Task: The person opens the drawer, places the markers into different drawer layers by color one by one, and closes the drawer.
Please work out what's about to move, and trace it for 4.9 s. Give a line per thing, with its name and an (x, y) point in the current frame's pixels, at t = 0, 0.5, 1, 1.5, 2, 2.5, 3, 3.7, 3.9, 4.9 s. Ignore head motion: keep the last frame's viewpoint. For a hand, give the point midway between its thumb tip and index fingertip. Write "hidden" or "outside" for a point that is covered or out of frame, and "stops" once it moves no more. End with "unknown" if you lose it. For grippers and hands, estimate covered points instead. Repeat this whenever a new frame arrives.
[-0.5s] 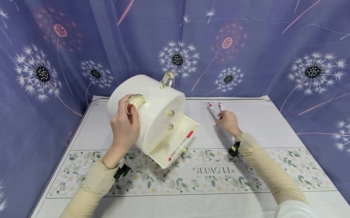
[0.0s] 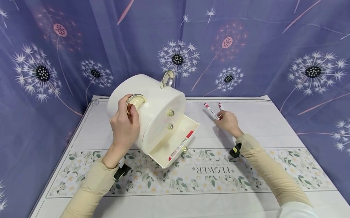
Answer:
white marker with red cap: (212, 112) (211, 114) (210, 116) (209, 116) (207, 113) (207, 112) (203, 116) (195, 121) (192, 123) (179, 141)
right hand: (218, 119) (218, 120) (219, 120) (218, 120) (219, 116) (218, 114) (214, 116) (208, 118) (205, 119) (189, 131)

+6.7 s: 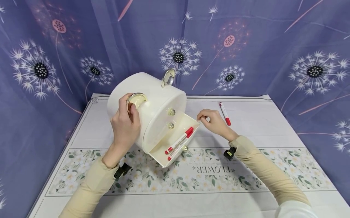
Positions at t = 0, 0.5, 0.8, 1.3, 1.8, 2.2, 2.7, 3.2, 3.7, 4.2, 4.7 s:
right hand: (201, 118) (210, 111) (216, 112) (225, 110) (228, 115) (228, 119) (229, 119) (229, 116) (230, 114) (228, 114) (227, 115)

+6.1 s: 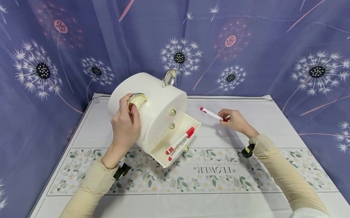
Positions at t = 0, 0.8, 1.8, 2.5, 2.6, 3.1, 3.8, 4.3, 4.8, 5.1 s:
white marker with red cap: (214, 114) (209, 117) (201, 120) (193, 125) (193, 126) (186, 132) (181, 140) (181, 140) (172, 138) (170, 138)
right hand: (221, 120) (216, 118) (210, 118) (203, 121) (202, 121) (195, 124) (190, 130) stops

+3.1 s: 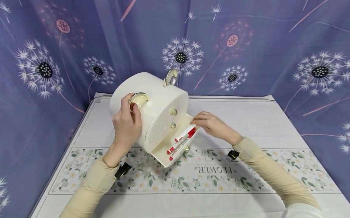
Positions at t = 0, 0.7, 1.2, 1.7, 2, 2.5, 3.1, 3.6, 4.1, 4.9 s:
white marker with red cap: (187, 131) (183, 139) (182, 140) (174, 138) stops
right hand: (196, 124) (191, 130) (189, 131) (188, 131) (189, 130) (195, 124) (200, 130) (193, 146) (190, 150) (188, 150)

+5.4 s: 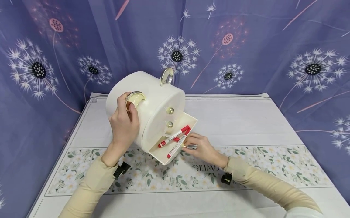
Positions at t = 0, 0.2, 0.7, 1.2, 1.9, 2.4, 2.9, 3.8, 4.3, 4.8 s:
cream drawer with gold knob: (174, 139) (173, 138) (172, 137) (170, 136) (169, 136) (169, 135) (168, 134) (167, 133) stops
right hand: (184, 148) (183, 148) (181, 146) (179, 144) (176, 143) (175, 142) (174, 141) (171, 139) stops

